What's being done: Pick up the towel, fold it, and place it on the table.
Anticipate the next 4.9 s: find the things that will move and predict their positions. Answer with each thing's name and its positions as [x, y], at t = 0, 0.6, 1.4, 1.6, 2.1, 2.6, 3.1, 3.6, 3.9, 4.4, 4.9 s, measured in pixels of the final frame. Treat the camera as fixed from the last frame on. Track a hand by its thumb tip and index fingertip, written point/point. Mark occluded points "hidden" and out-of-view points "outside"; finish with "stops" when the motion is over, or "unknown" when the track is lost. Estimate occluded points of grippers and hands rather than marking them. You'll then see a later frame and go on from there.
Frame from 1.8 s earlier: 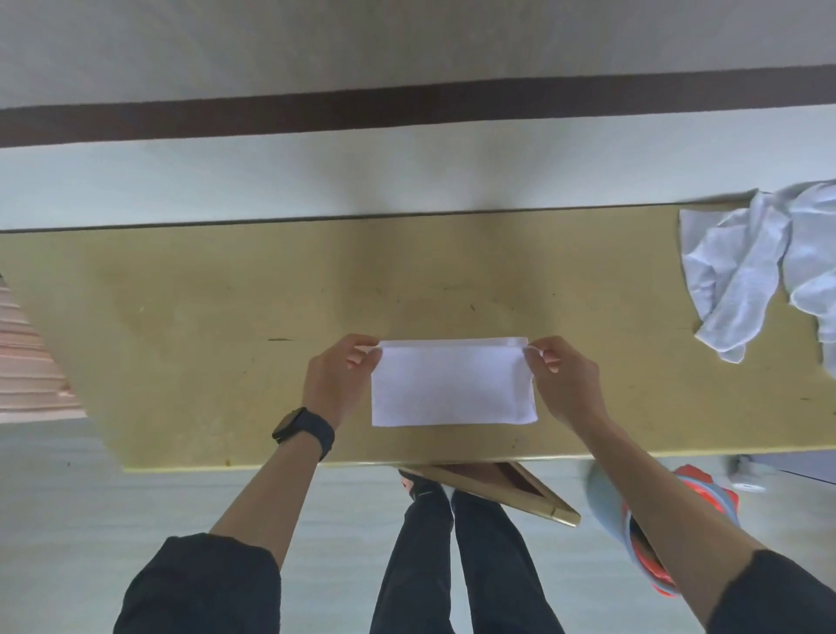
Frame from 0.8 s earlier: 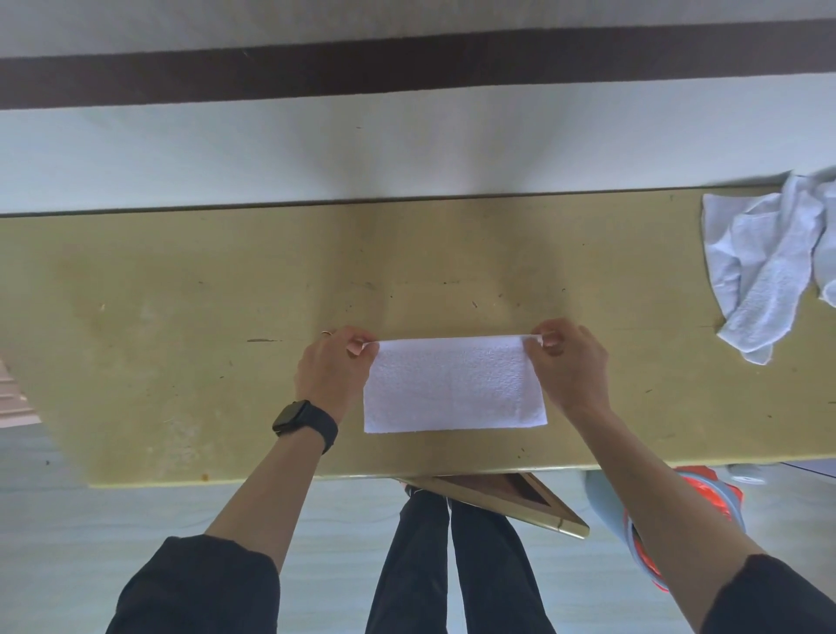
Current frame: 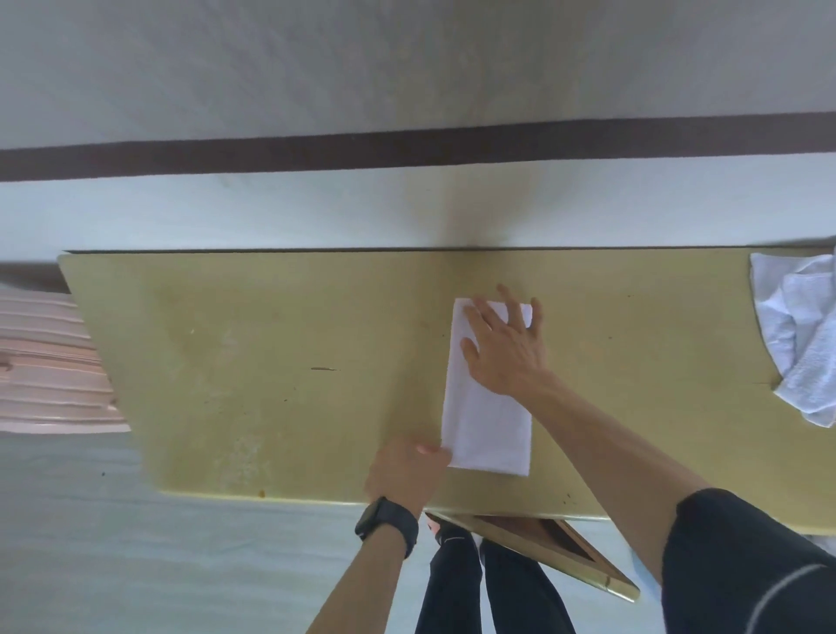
white towel: [487, 399] [486, 404] [485, 400] [489, 389] [489, 385] [500, 384] [500, 388] [490, 391] [494, 440] [487, 444] [493, 404]
left hand: [440, 452]/[435, 464] [455, 502]/[454, 486] [459, 383]/[454, 373] [461, 353]/[461, 345] [465, 337]/[460, 335] [495, 401]/[498, 367] [489, 391]/[496, 352] [477, 395]/[475, 352] [483, 450]/[474, 400] [455, 419]/[434, 418] [454, 405]/[446, 394]
right hand: [469, 337]/[473, 306] [523, 513]/[518, 479] [522, 395]/[521, 399] [532, 367]/[526, 375] [534, 359]/[532, 368] [522, 412]/[547, 400] [540, 407]/[549, 395] [508, 400]/[528, 363] [506, 458]/[529, 414] [515, 427]/[537, 425] [534, 415]/[535, 408]

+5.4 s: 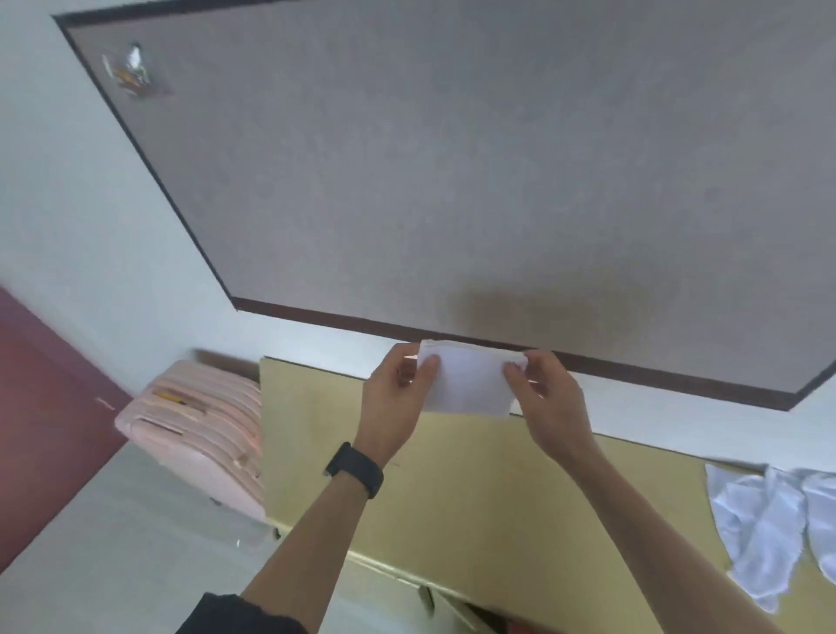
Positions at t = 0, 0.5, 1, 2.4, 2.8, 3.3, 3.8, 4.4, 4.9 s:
white towel: [469, 378] outside hidden hidden hidden hidden hidden hidden hidden
left hand: [434, 357]/[432, 360] [154, 616]/[169, 614] unknown
right hand: [509, 366]/[512, 372] [288, 526]/[297, 533] unknown

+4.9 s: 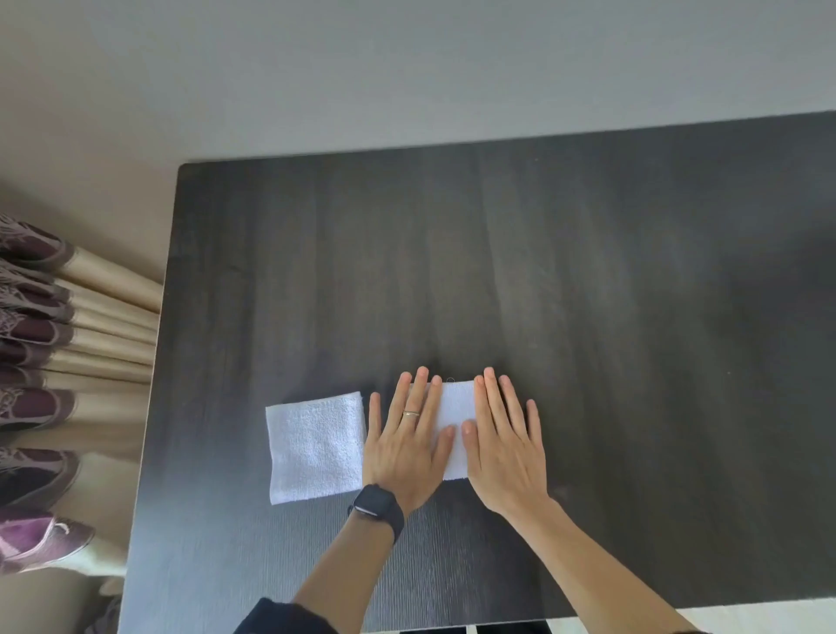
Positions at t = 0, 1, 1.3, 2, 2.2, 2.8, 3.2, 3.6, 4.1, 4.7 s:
white towel: [456, 424] [583, 545] hidden hidden hidden hidden hidden hidden hidden hidden
left hand: [446, 425]/[430, 380] outside unknown
right hand: [476, 421]/[487, 380] outside unknown

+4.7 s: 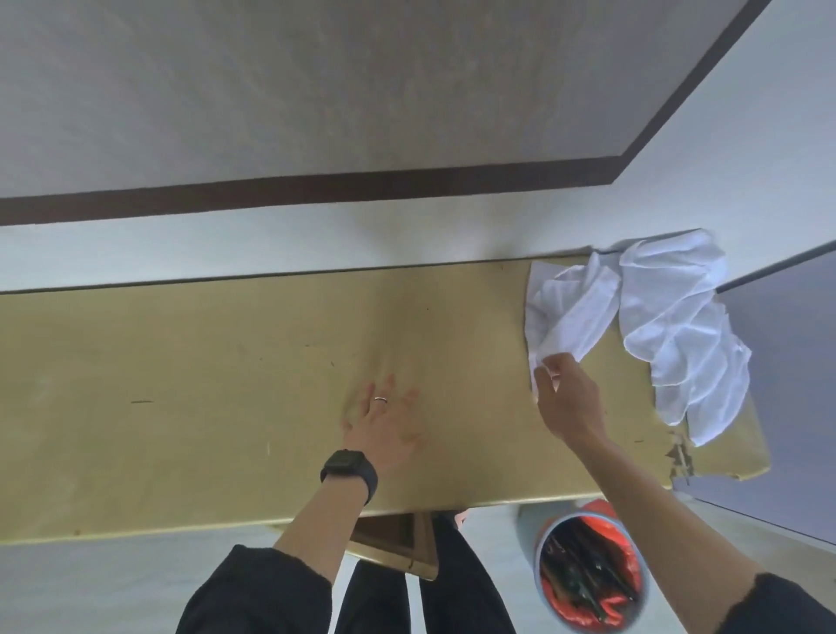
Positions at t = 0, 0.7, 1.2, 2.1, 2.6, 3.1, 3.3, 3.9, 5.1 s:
white towel: [579, 320] [359, 411] [273, 382] [186, 327] [270, 436] [278, 449] [284, 439] [288, 433] [283, 432]
white towel: [545, 295] [467, 400] [449, 368] stops
left hand: [422, 431]/[415, 383] [349, 365]/[352, 338] [158, 368]/[190, 353] [14, 328]/[23, 324] [193, 548]/[195, 530] [206, 438]/[206, 439] [210, 413]/[209, 414] [211, 403]/[215, 400] [227, 434]/[232, 422]
right hand: [542, 370]/[542, 367] [417, 329]/[389, 311] [342, 366]/[336, 311] [292, 302]/[298, 298] [359, 498]/[367, 492] [351, 431]/[352, 428] [355, 401]/[356, 400] [355, 386]/[362, 385] [309, 446]/[328, 425]

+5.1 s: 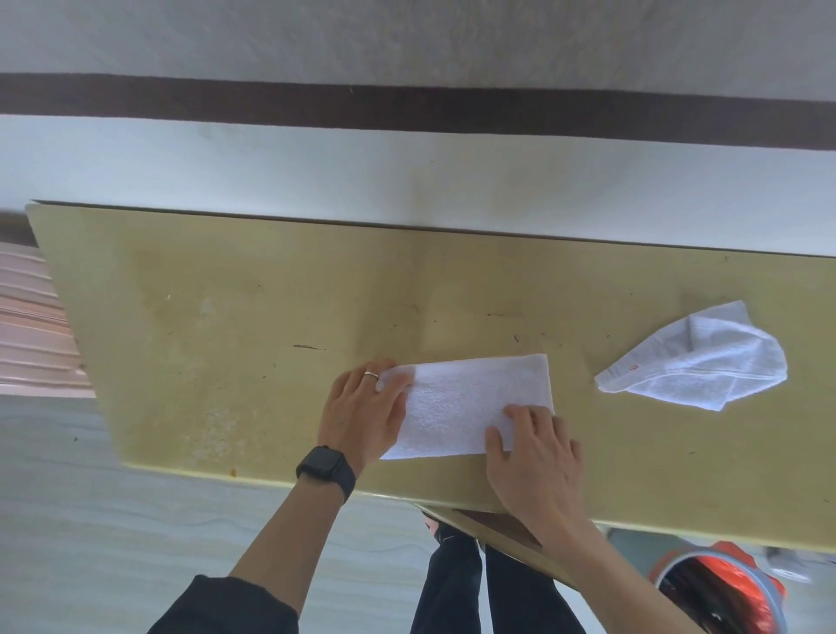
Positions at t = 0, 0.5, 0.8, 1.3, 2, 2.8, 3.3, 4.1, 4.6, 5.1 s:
white towel: [460, 405] [453, 373] [463, 402] [464, 420] [467, 380] [469, 376] [483, 371] [489, 381] [484, 395] [491, 407]
left hand: [393, 397]/[400, 384] [424, 464]/[426, 436] [412, 497]/[431, 468] [406, 502]/[432, 491] [440, 344]/[431, 346] [440, 329]/[428, 339] [455, 382]/[452, 346] [469, 395]/[462, 348] [454, 372]/[428, 363] [461, 385]/[453, 377]
right hand: [496, 428]/[509, 407] [468, 418]/[470, 384] [487, 514]/[484, 468] [498, 513]/[484, 494] [508, 357]/[504, 365] [514, 344]/[515, 350] [516, 375]/[532, 359] [505, 387]/[528, 345] [516, 375]/[543, 372] [519, 385]/[528, 387]

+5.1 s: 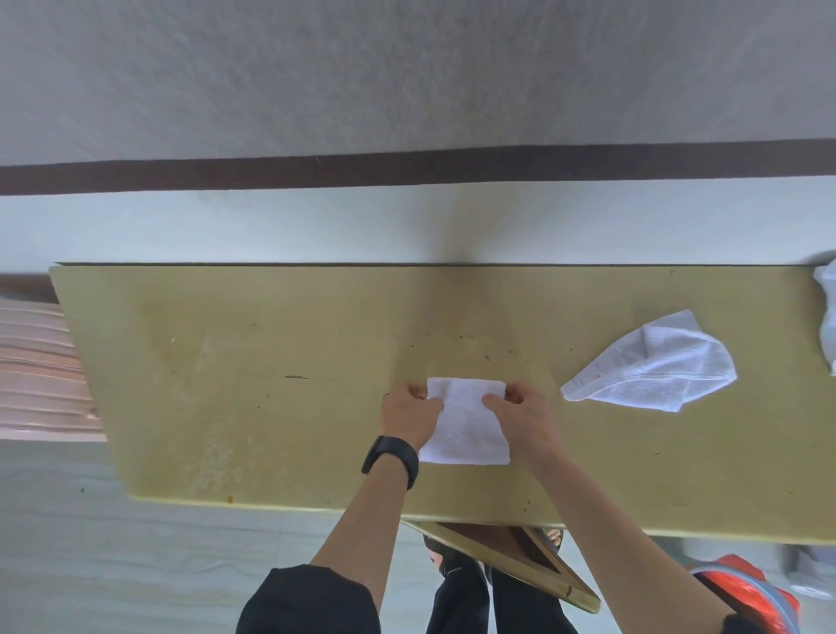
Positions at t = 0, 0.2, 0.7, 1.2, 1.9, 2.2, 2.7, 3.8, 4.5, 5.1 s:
white towel: [465, 421] [455, 395] hidden hidden hidden hidden hidden hidden hidden hidden
left hand: [437, 402]/[429, 396] [424, 398]/[412, 376] unknown
right hand: [489, 398]/[498, 399] [491, 381]/[491, 380] unknown

